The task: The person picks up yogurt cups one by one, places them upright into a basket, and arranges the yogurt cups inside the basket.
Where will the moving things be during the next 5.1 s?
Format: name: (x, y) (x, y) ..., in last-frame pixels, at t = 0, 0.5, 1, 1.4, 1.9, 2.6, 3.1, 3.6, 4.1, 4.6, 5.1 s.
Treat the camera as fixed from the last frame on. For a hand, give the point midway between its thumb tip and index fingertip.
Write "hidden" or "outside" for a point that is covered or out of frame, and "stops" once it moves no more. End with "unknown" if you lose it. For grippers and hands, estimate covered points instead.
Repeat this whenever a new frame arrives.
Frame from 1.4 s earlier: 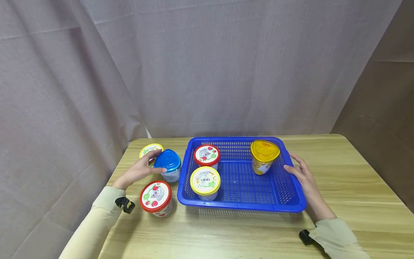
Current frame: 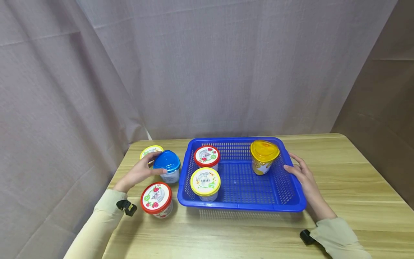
yogurt cup with blue triangular lid: (168, 166) (166, 163) (159, 154) (157, 146) (168, 141) (193, 141) (211, 146) (222, 151) (233, 154) (246, 163) (253, 167)
left hand: (172, 160) (169, 158) (161, 148) (158, 141) (170, 137) (196, 137) (213, 140) (225, 145) (235, 148) (250, 155) (259, 158)

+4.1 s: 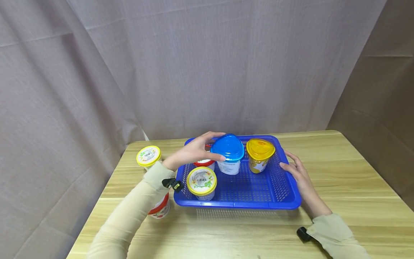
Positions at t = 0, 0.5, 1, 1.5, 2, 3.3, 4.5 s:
yogurt cup with blue triangular lid: (228, 153) (242, 162) (249, 166) (257, 171) (263, 179) (268, 183) (269, 183)
left hand: (231, 146) (246, 153) (255, 156) (263, 162) (271, 169) (275, 175) (272, 169)

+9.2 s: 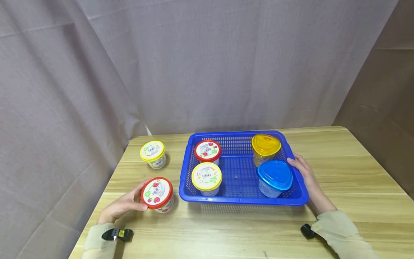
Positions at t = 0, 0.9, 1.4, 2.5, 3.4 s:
red-rimmed strawberry yogurt cup: (158, 195) (158, 192) (155, 178) (169, 151) (201, 135)
left hand: (159, 192) (159, 189) (157, 176) (171, 149) (203, 133)

